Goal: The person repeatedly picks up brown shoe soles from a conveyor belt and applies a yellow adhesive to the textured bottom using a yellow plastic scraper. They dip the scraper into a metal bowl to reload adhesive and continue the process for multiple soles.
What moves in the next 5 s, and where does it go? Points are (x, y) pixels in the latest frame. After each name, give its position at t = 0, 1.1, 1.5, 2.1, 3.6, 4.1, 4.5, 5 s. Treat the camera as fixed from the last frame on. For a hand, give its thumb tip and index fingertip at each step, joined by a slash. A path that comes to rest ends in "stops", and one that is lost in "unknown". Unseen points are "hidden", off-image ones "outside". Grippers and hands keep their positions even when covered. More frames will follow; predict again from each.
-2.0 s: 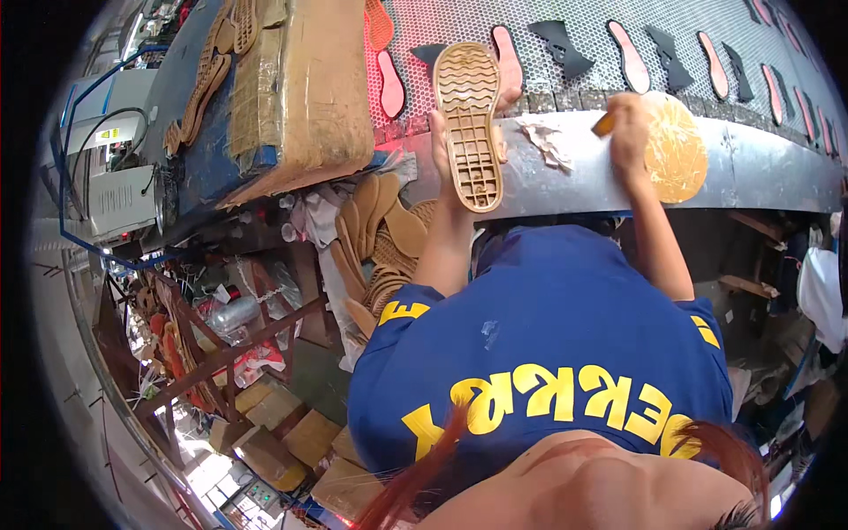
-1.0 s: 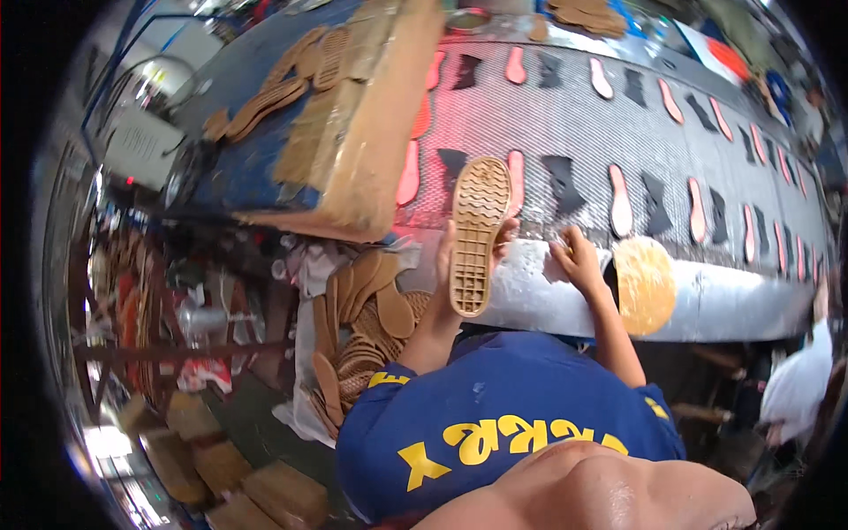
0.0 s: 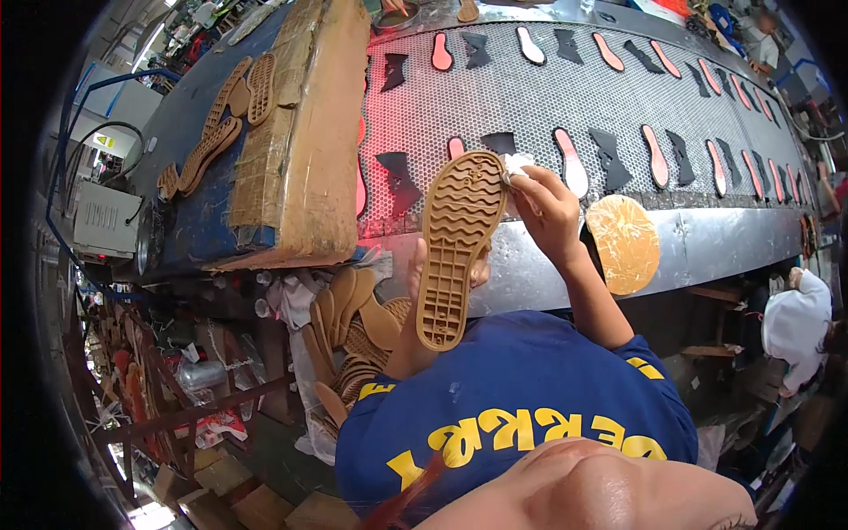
brown rubber shoe sole: (457, 246) (450, 234) (441, 227) (426, 212) (437, 217) (449, 267) (423, 150) (364, 156)
yellow plastic glue scraper: hidden hidden hidden hidden hidden hidden (579, 243) (597, 247)
crumpled white cloth: (517, 167) (485, 225) (481, 242) (504, 279) (511, 242) (501, 250) stops
left hand: (412, 232)/(471, 219) (407, 220)/(453, 200) (399, 219)/(445, 199) (386, 210)/(424, 186) (404, 218)/(443, 192) (423, 258)/(447, 244) (402, 143)/(420, 132) (407, 182)/(397, 177)
right hand: (517, 190)/(516, 177) (487, 249)/(482, 239) (492, 262)/(484, 254) (517, 270)/(509, 258) (514, 231)/(526, 221) (551, 216)/(544, 210) (591, 223)/(578, 218) (625, 240)/(605, 235)

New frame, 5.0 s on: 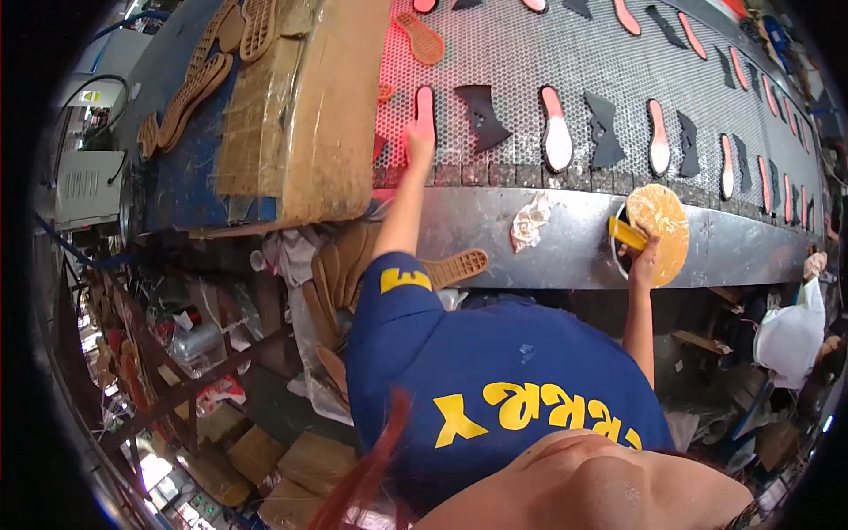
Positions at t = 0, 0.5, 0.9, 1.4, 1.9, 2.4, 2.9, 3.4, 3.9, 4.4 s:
brown rubber shoe sole: (452, 269) (452, 269) (485, 263) (519, 244) (523, 240) (577, 224) (643, 263) (674, 292) (680, 297) (678, 303)
yellow plastic glue scraper: (628, 235) (626, 220) (653, 244) (626, 246) (625, 243) (624, 242) (655, 225) (653, 220) (647, 224) (644, 234)
left hand: (428, 127)/(417, 119) (437, 284)/(415, 243) (424, 251)/(416, 244) (452, 246)/(441, 225) (465, 217)/(458, 209) (497, 205)/(510, 200) (538, 220)/(578, 229) (549, 237)/(586, 240) stops
right hand: (658, 236)/(638, 223) (633, 222)/(631, 211) (653, 243)/(656, 237) (620, 249)/(621, 243) (627, 245)/(632, 239) (629, 242)/(629, 236) (663, 235)/(661, 225) (646, 235)/(654, 221) (639, 245)/(650, 230) (638, 258)/(646, 242)

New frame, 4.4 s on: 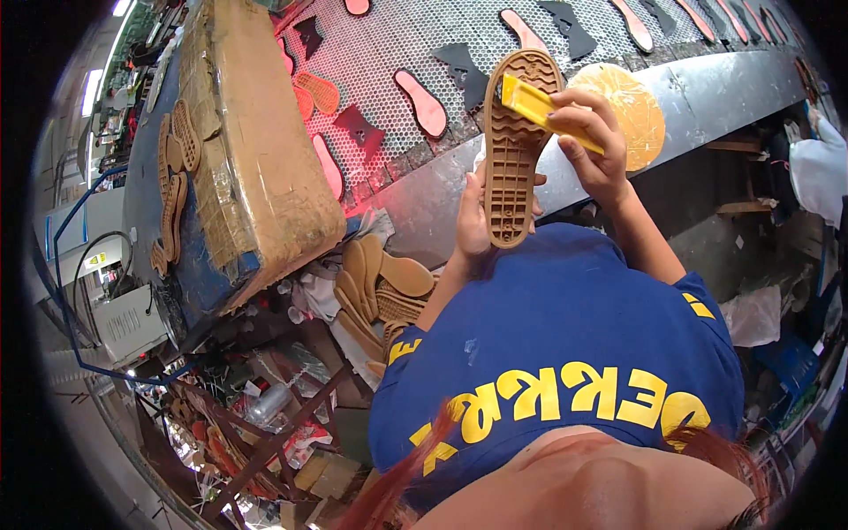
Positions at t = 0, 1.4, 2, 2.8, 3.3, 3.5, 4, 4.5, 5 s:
brown rubber shoe sole: (514, 150) (490, 158) (506, 158) (514, 158) (429, 183) (428, 180) (437, 180) (446, 188) (456, 189)
yellow plastic glue scraper: (546, 111) (518, 201) (524, 221) (615, 118) (598, 138) (584, 138) (557, 128) (537, 136) (527, 157)
left hand: (462, 170)/(518, 152) (436, 173)/(492, 154) (435, 166)/(505, 150) (465, 156)/(517, 153) (475, 181)/(431, 139) (464, 192)/(408, 143) (475, 205)/(415, 152) (495, 216)/(493, 150) (506, 214)/(484, 138)
right hand: (555, 139)/(555, 118) (529, 221)/(526, 206) (546, 239)/(536, 220) (642, 128)/(631, 110) (595, 146)/(591, 138) (592, 145)/(589, 137) (577, 154)/(576, 136) (549, 171)/(551, 146) (540, 194)/(543, 167)

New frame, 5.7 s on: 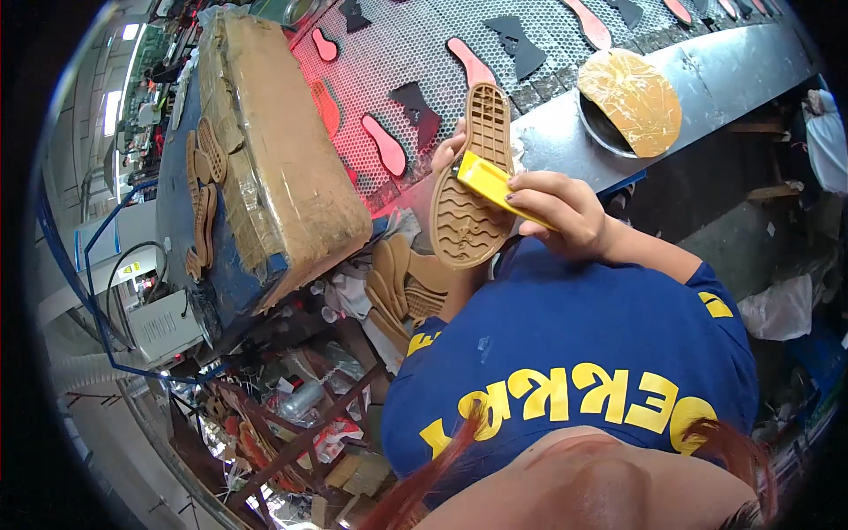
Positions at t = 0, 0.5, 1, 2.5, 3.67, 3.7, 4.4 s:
brown rubber shoe sole: (478, 178) (488, 181) (505, 181) (474, 198) (486, 189) (485, 188) (331, 108)
yellow plastic glue scraper: (498, 188) (477, 221) (481, 223) (483, 166) (481, 185) (479, 204) (618, 105)
left hand: (482, 176)/(455, 142) (538, 190)/(480, 140) (547, 200)/(506, 142) (421, 169)/(488, 148) (437, 165)/(482, 140) (435, 165)/(480, 138) (322, 128)/(334, 111)
right hand: (516, 232)/(516, 198) (511, 271)/(504, 241) (526, 264)/(513, 244) (510, 166)/(494, 153) (502, 193)/(489, 186) (503, 200)/(489, 193) (631, 101)/(624, 92)

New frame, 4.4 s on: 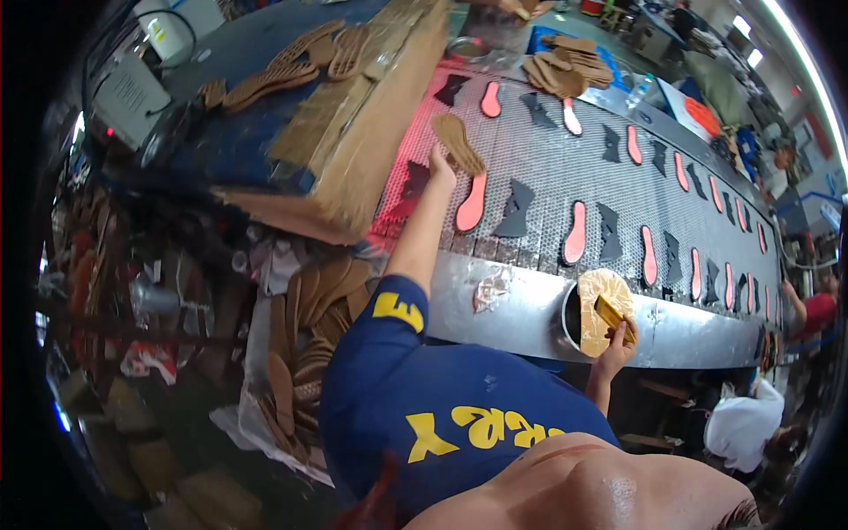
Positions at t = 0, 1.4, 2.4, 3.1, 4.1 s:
brown rubber shoe sole: hidden (387, 300) (472, 254) (521, 255) (601, 287)
yellow plastic glue scraper: (613, 319) (610, 328) (591, 335) (585, 331) (618, 275)
left hand: (433, 144)/(449, 145) (366, 256)/(363, 249) (452, 272)/(448, 270) (476, 269)/(492, 263) (536, 287)/(563, 300)
right hand: (623, 322)/(624, 315) (620, 329)/(620, 322) (594, 339)/(597, 334) (588, 336)/(591, 331) (610, 292)/(619, 285)

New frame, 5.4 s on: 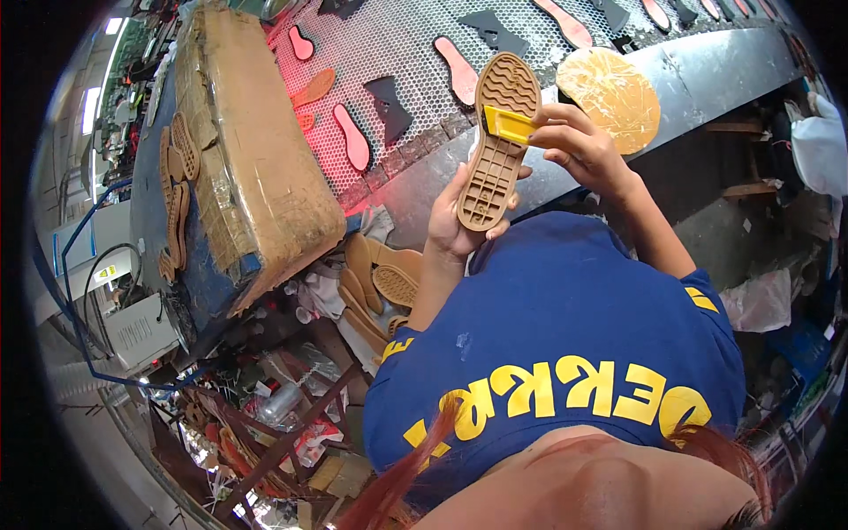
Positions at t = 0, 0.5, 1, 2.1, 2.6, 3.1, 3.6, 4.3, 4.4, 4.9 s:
brown rubber shoe sole: (497, 143) (494, 137) (496, 135) (433, 146) (419, 180) (427, 186) (438, 196) (437, 198) (442, 190) (448, 187)
yellow plastic glue scraper: (513, 126) (506, 169) (503, 189) (595, 121) (581, 129) (535, 136) (494, 156) (510, 153) (511, 140) (476, 180)
left hand: (457, 162)/(504, 147) (450, 156)/(495, 143) (451, 149)/(497, 135) (426, 162)/(437, 120) (465, 175)/(417, 139) (482, 161)/(426, 133) (496, 164)/(455, 126) (492, 156)/(477, 119) (495, 155)/(475, 120) (463, 142)/(445, 114)
right hand: (542, 156)/(539, 138) (530, 205)/(526, 181) (531, 231)/(522, 201) (597, 124)/(596, 116) (588, 131)/(586, 127) (547, 164)/(549, 137) (509, 196)/(512, 162) (513, 190)/(525, 160) (515, 179)/(527, 150) (494, 222)/(501, 187)

